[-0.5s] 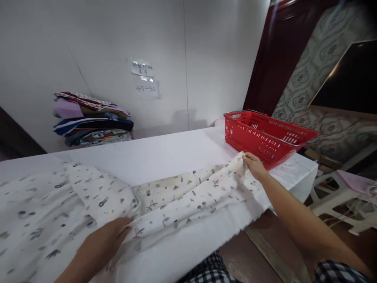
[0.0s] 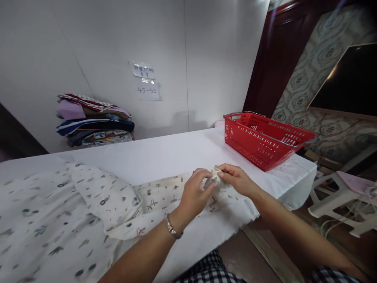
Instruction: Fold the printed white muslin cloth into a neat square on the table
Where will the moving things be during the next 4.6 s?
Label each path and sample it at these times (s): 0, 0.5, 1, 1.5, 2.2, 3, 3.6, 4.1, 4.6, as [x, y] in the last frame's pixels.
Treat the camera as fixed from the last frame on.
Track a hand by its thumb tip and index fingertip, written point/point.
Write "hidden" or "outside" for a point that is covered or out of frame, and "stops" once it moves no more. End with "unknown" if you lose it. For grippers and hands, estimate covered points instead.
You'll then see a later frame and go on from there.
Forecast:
left hand: [213, 184]/[213, 179] [214, 181]/[211, 178] [212, 183]/[211, 183] [215, 184]/[215, 185] [218, 187]/[217, 186] [210, 191]/[210, 202] [210, 194]/[210, 201] [209, 198]/[211, 197] [213, 199]/[209, 209]
right hand: [219, 173]/[216, 175] [219, 176]/[217, 182] [217, 177]/[216, 184] [219, 184]/[219, 188] [226, 180]/[227, 185] [265, 161]/[261, 162] stops

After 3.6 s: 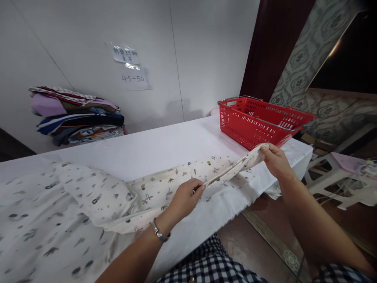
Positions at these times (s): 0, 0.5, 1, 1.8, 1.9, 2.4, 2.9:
printed white muslin cloth: [123, 204] [121, 205] [121, 204] [122, 205] [122, 204] [124, 206] [113, 209]
left hand: [204, 185]/[204, 192] [204, 189]/[206, 188] [208, 190]/[204, 200] [204, 193]/[207, 191] [201, 192]/[205, 191] [184, 191]/[186, 190] [189, 185]/[190, 186]
right hand: [261, 147]/[259, 150] [261, 144]/[259, 147] [260, 145]/[257, 147] [257, 143]/[255, 146] [257, 143]/[255, 146] [254, 140]/[254, 144] [199, 187]/[197, 192]

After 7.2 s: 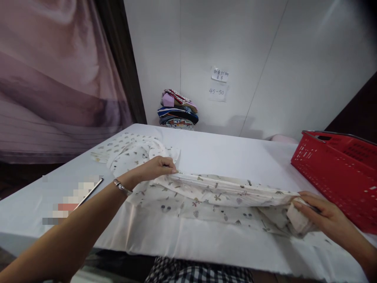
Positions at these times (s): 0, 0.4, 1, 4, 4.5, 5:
printed white muslin cloth: [191, 193] [191, 189] [192, 185] [199, 165] [202, 167] [205, 169]
left hand: [177, 171]/[173, 175] [178, 181]/[167, 187] [177, 182]/[167, 189] unknown
right hand: [295, 206]/[292, 205] [293, 202]/[289, 202] [289, 195]/[289, 203] [328, 202]/[327, 202] unknown

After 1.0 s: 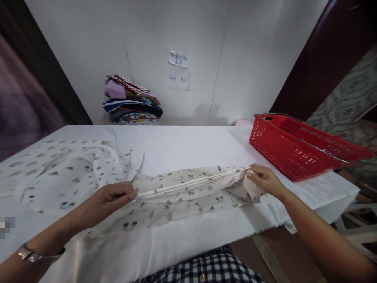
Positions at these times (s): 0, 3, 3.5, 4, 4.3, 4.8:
printed white muslin cloth: [156, 193] [170, 163] [172, 165] [175, 167] [175, 167] [172, 169]
right hand: [248, 174]/[250, 180] [274, 169]/[273, 169] unknown

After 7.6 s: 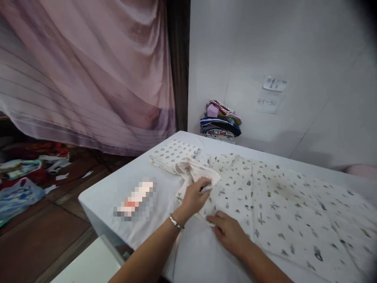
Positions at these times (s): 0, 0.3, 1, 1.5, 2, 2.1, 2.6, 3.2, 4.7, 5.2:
printed white muslin cloth: [253, 197] [259, 200] [264, 204] [265, 204] [263, 204] [263, 205] [264, 205] [266, 206] [256, 189] [247, 215]
left hand: [205, 188]/[206, 182] [217, 204]/[220, 197] [227, 216]/[226, 201] [228, 214]/[225, 204] [216, 208]/[221, 202] [217, 211]/[222, 199] [222, 215]/[226, 207] [223, 221]/[229, 210] [231, 271]/[233, 272] unknown
right hand: [217, 229]/[205, 221] [226, 207]/[221, 200] [228, 216]/[223, 200] [227, 218]/[220, 211] [232, 211]/[230, 210] [231, 213]/[228, 212] [229, 216]/[225, 213] [230, 221]/[223, 211] [195, 171]/[198, 175] [200, 162]/[198, 161]

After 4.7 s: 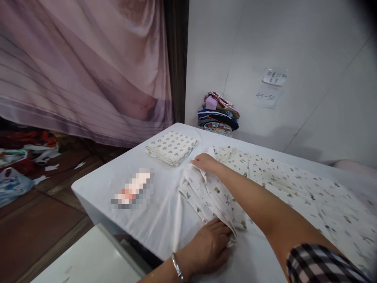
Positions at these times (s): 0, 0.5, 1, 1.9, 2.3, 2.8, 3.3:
printed white muslin cloth: [253, 179] [243, 203] [258, 198] [272, 208] [272, 196] [218, 150] [187, 167]
right hand: [193, 162]/[196, 165] [198, 153]/[196, 152] [269, 186]/[263, 184] [252, 190]/[248, 187] [280, 143]/[279, 144] [240, 64]/[236, 61] [179, 101]/[177, 99]

